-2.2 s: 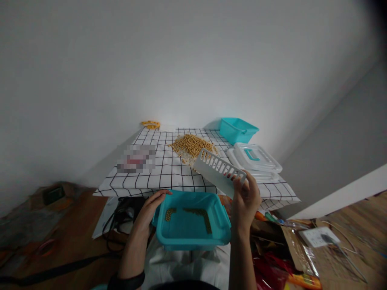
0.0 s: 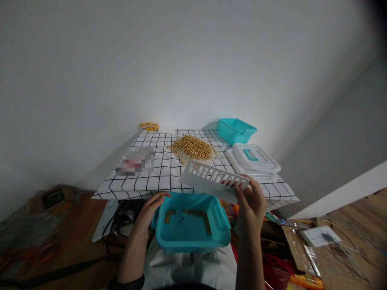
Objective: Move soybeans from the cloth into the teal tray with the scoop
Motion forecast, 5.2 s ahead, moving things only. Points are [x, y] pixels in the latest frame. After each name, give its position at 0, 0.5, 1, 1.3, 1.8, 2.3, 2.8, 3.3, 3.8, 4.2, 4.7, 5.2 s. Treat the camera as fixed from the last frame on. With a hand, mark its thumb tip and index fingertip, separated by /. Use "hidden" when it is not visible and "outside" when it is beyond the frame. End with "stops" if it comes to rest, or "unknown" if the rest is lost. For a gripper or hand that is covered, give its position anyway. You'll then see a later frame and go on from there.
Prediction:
white slotted plastic scoop: [213, 180] [212, 177] [219, 173] [228, 168] [217, 167] [211, 169] [216, 168] [213, 171] [219, 175] [215, 175] stops
right hand: [234, 185]/[234, 179] [230, 183]/[230, 178] [236, 177]/[236, 172] [242, 176]/[245, 170] [232, 173]/[232, 166] [228, 175]/[227, 169] [231, 176]/[232, 169] [227, 178]/[227, 171] [235, 182]/[235, 175] [231, 184]/[230, 176] stops

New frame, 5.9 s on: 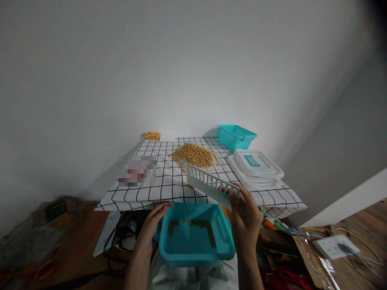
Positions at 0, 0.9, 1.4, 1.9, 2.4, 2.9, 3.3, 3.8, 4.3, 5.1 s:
white slotted plastic scoop: [212, 184] [212, 186] [209, 187] [208, 188] [212, 187] [208, 188] [209, 189] [213, 191] [214, 190] [217, 193]
right hand: [230, 194]/[229, 186] [229, 194]/[229, 187] [227, 195]/[225, 188] [227, 196]/[224, 189] [229, 195]/[228, 188] [227, 196]/[225, 188] [227, 197]/[225, 189] [232, 196]/[230, 189] [233, 197]/[232, 190] [237, 199]/[234, 192]

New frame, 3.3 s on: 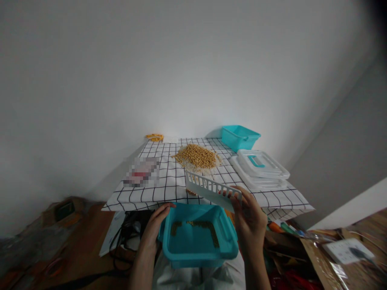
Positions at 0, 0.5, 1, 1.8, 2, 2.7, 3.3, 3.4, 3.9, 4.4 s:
white slotted plastic scoop: [212, 190] [216, 191] [218, 191] [221, 194] [222, 194] [223, 193] [220, 193] [218, 195] [228, 191] [221, 192]
right hand: [231, 198]/[229, 190] [236, 197]/[234, 190] [237, 198]/[235, 191] [241, 200]/[238, 193] [243, 199]/[241, 193] [243, 198]/[240, 192] [240, 199]/[238, 193] [239, 199]/[237, 193] [246, 197]/[244, 191] [242, 198]/[239, 192]

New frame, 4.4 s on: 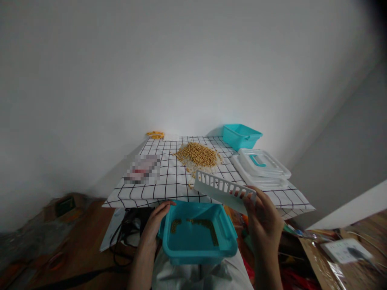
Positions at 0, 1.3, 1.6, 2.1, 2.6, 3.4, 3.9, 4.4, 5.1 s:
right hand: [245, 197]/[242, 191] [240, 197]/[237, 190] [238, 197]/[235, 191] [240, 198]/[239, 192] [240, 196]/[239, 190] [236, 197]/[234, 190] [240, 196]/[238, 191] [243, 195]/[243, 189] [234, 195]/[233, 188]

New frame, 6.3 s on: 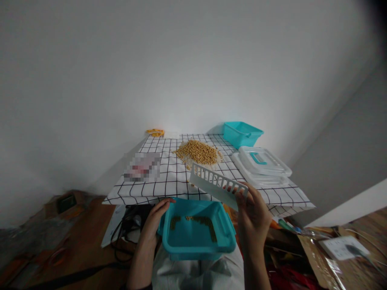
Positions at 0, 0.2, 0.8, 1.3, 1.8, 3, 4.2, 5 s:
right hand: [236, 193]/[236, 186] [237, 193]/[237, 185] [233, 194]/[231, 187] [237, 192]/[237, 186] [239, 193]/[240, 187] [233, 192]/[234, 185] [240, 192]/[241, 186] [243, 189]/[244, 184]

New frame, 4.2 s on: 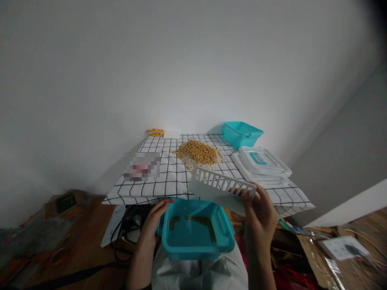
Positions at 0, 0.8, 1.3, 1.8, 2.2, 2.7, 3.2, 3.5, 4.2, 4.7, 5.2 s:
white slotted plastic scoop: [221, 189] [227, 183] [225, 180] [217, 179] [215, 179] [213, 181] [216, 182] [214, 183] stops
right hand: [242, 193]/[243, 187] [245, 190]/[245, 184] [243, 187]/[243, 181] [235, 186]/[233, 180] [232, 187]/[231, 181] [232, 189]/[231, 183] [234, 189]/[233, 183] [233, 190]/[231, 184] stops

